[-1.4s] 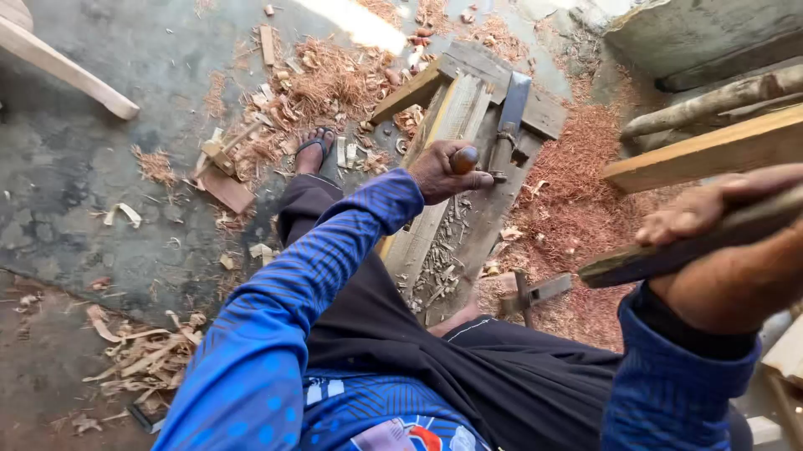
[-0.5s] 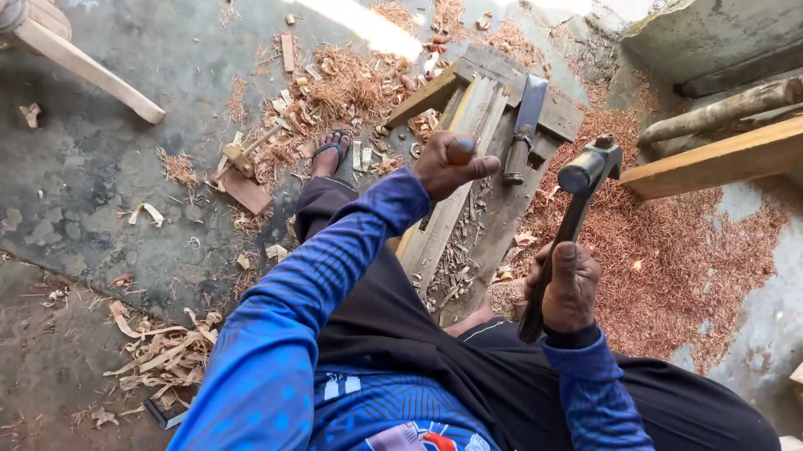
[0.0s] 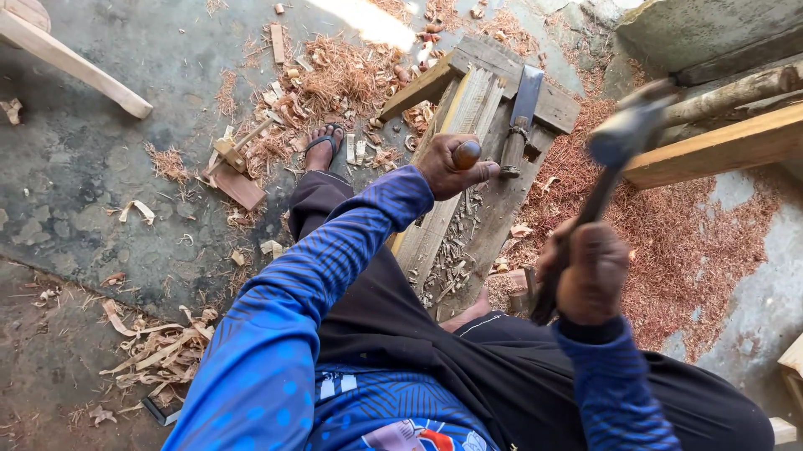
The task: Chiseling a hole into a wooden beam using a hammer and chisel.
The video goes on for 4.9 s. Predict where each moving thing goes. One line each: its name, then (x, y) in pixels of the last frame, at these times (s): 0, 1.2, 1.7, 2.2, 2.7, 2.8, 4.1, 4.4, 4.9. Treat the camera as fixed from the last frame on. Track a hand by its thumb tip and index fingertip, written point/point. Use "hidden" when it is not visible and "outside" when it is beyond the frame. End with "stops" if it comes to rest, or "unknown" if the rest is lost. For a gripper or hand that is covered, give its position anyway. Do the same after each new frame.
claw hammer with dark wooden handle: (597, 200) (530, 217) (572, 221) (715, 191) (642, 196) (781, 215) (563, 231) (572, 235) (506, 211)
narrow chisel with orange-brown handle: (458, 163) (441, 230) (444, 155) (451, 156) (449, 168) (454, 158) (453, 161) (460, 189) (451, 195)
left hand: (496, 171)/(466, 169) (476, 262)/(446, 245) (484, 160)/(449, 166) (488, 163)/(466, 164) (484, 171)/(459, 171) (488, 168)/(463, 167) (491, 174)/(465, 170) (495, 203)/(470, 195) (488, 212)/(470, 200)
right hand: (596, 224)/(567, 235) (527, 246)/(511, 265) (568, 255)/(538, 264) (769, 186)/(679, 197) (513, 195)/(523, 220) (505, 205)/(516, 226) (556, 259)/(530, 272) (568, 260)/(543, 263) (500, 238)/(508, 243)

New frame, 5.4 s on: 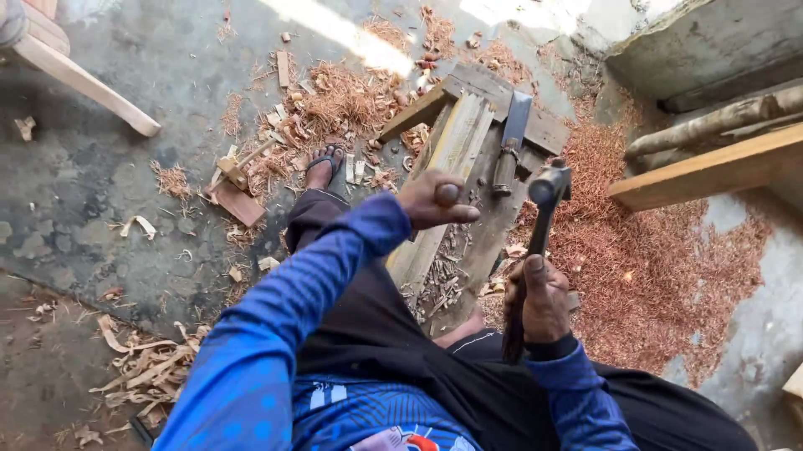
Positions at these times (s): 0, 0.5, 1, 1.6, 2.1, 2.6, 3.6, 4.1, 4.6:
claw hammer with dark wooden handle: (540, 236) (564, 276) (693, 322) (527, 261) (556, 257) (532, 264) (490, 235) (541, 257) (539, 271)
narrow chisel with orange-brown handle: (442, 199) (455, 184) (459, 221) (426, 265) (432, 172) (439, 196) (438, 211) (447, 192) (446, 204)
left hand: (474, 226)/(449, 215) (492, 203)/(463, 193) (489, 234)/(468, 219) (444, 300)/(446, 282) (476, 174)/(450, 176) (475, 206)/(456, 202) (466, 228)/(464, 215) (482, 200)/(455, 199) (479, 223)/(456, 212)
right hand: (537, 263)/(516, 278) (524, 282)/(536, 289) (723, 361)/(638, 302) (525, 273)/(512, 288) (563, 271)/(531, 279) (541, 275)/(517, 276) (480, 249)/(493, 268) (546, 267)/(519, 283) (527, 282)/(516, 288)

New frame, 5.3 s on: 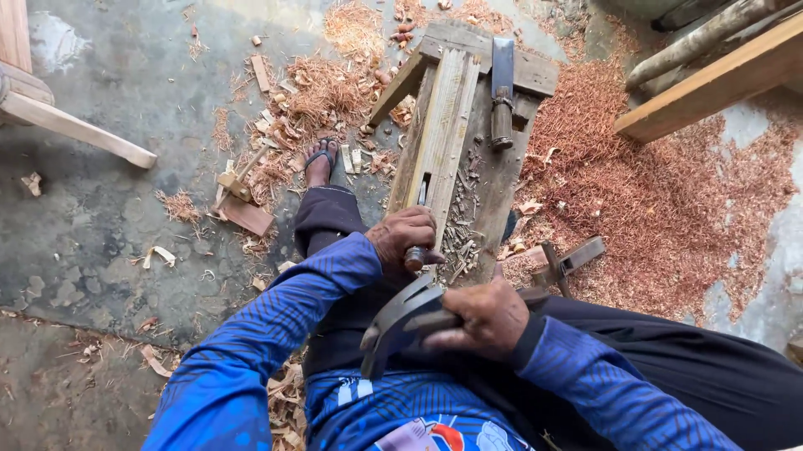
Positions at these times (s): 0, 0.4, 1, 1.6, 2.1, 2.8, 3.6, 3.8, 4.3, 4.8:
claw hammer with dark wooden handle: (433, 322) (449, 283) (432, 306) (433, 320) (428, 289) (459, 245) (429, 343) (427, 341) (440, 281) (425, 319)
narrow chisel with orange-brown handle: (417, 236) (415, 225) (416, 233) (413, 242) (415, 227) (412, 134) (415, 263) (411, 263) (412, 245) (406, 250)
left hand: (435, 263)/(422, 247) (422, 252)/(425, 244) (417, 273)/(426, 263) (421, 264)/(419, 252) (426, 267)/(429, 249) (444, 140)/(428, 141) (428, 295)/(425, 280) (422, 296)/(420, 282) (410, 281)/(425, 266) (415, 280)/(415, 266)
right hand: (432, 343)/(462, 318) (435, 296)/(466, 289) (423, 327)/(449, 314) (419, 342)/(447, 320) (415, 308)/(452, 298) (448, 257)/(463, 260) (425, 368)/(453, 340) (423, 365)/(453, 338) (431, 295)/(463, 289) (416, 341)/(447, 320)

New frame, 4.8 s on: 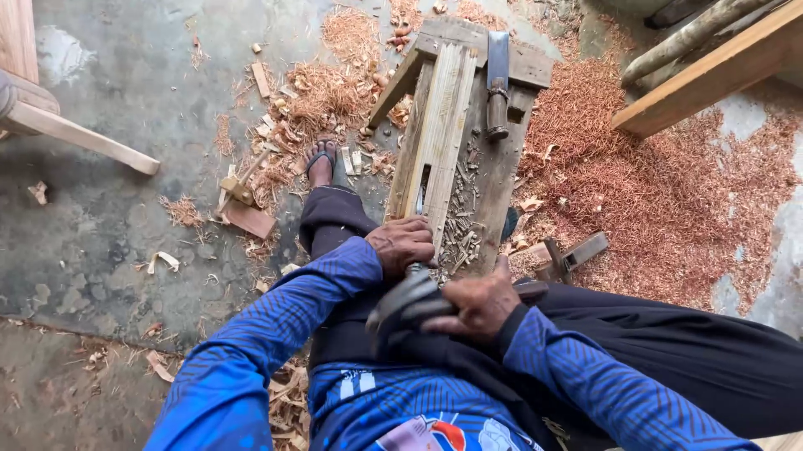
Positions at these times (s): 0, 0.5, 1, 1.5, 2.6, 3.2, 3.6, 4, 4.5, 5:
claw hammer with dark wooden handle: (439, 307) (443, 272) (426, 319) (439, 264) (445, 279) (447, 280) (526, 244) (543, 244) (660, 229) (503, 228)
narrow chisel with orange-brown handle: (417, 241) (421, 232) (413, 235) (418, 214) (425, 220) (422, 214) (460, 173) (475, 199) (447, 182) (424, 237)
left hand: (428, 269)/(427, 257) (419, 267)/(435, 255) (428, 259)/(425, 246) (425, 244)/(436, 229) (437, 262)/(440, 249) (428, 245)/(436, 233) (508, 190)/(481, 173) (519, 210)/(497, 198) (472, 175)/(458, 172) (445, 240)/(430, 229)
right hand: (431, 328)/(461, 307) (432, 290)/(465, 284) (419, 340)/(446, 311) (429, 280)/(461, 274) (439, 292)/(472, 287) (439, 300)/(465, 284) (548, 234)/(521, 244) (563, 242)/(532, 249) (610, 250)/(572, 254) (521, 229)/(502, 250)

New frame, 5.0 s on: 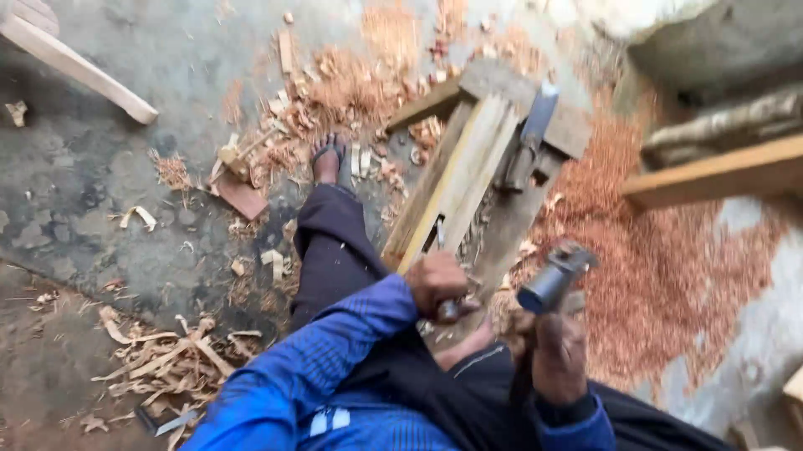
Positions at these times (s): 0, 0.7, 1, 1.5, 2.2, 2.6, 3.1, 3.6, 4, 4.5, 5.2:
claw hammer with dark wooden handle: (537, 313) (581, 314) (575, 310) (590, 330) (568, 302) (578, 308) (589, 317) (711, 393) (544, 287) (599, 309) (637, 306)
narrow chisel with orange-brown handle: (445, 282) (483, 174) (467, 174) (473, 228) (456, 254) (487, 180) (508, 265) (494, 252) (482, 268) (493, 246) (491, 176)
left hand: (466, 292)/(455, 277) (522, 179)/(490, 179) (515, 177)/(489, 176) (513, 233)/(491, 228) (490, 270)/(467, 261) (517, 187)/(496, 186) (547, 288)/(523, 276) (526, 250)/(503, 249) (508, 264)/(488, 263) (528, 259)/(504, 245) (524, 178)/(504, 180)
right hand: (559, 328)/(525, 330) (612, 318)/(563, 312) (601, 317)/(557, 313) (613, 332)/(573, 320) (596, 302)/(552, 305) (609, 315)/(563, 310) (622, 326)/(571, 315) (594, 329)/(566, 315) (538, 288)/(535, 315) (630, 321)/(574, 324) (668, 320)/(604, 320)

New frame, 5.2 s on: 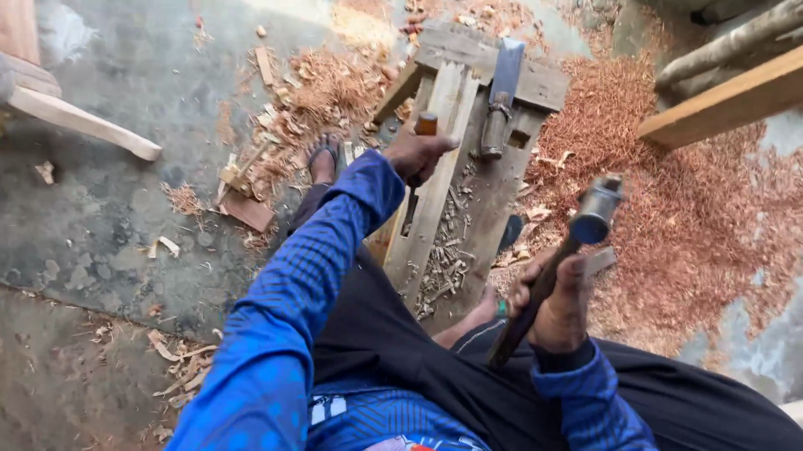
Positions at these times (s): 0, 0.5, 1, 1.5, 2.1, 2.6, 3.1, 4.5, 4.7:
claw hammer with dark wooden handle: (561, 259) (563, 241) (524, 224) (476, 146) (516, 183) (544, 163) (505, 153) (488, 161) (488, 150)
narrow chisel with orange-brown handle: (422, 148) (430, 132) (431, 131) (438, 148) (426, 151) (434, 140) (455, 149) (436, 152) (429, 167)
left hand: (455, 143)/(437, 149) (459, 106)/(447, 102) (468, 119)/(454, 127) (465, 148)/(453, 140) (458, 150)/(450, 149) (471, 133)/(453, 136) (480, 152)/(467, 141) (460, 152)/(453, 136) (461, 169)/(443, 168)
right hand: (585, 269)/(536, 279) (580, 255)/(534, 268) (514, 243)/(504, 251) (465, 157)/(482, 172) (513, 189)/(514, 218) (541, 172)/(533, 199) (500, 155)/(511, 176) (486, 156)/(493, 179) (482, 158)/(495, 188)

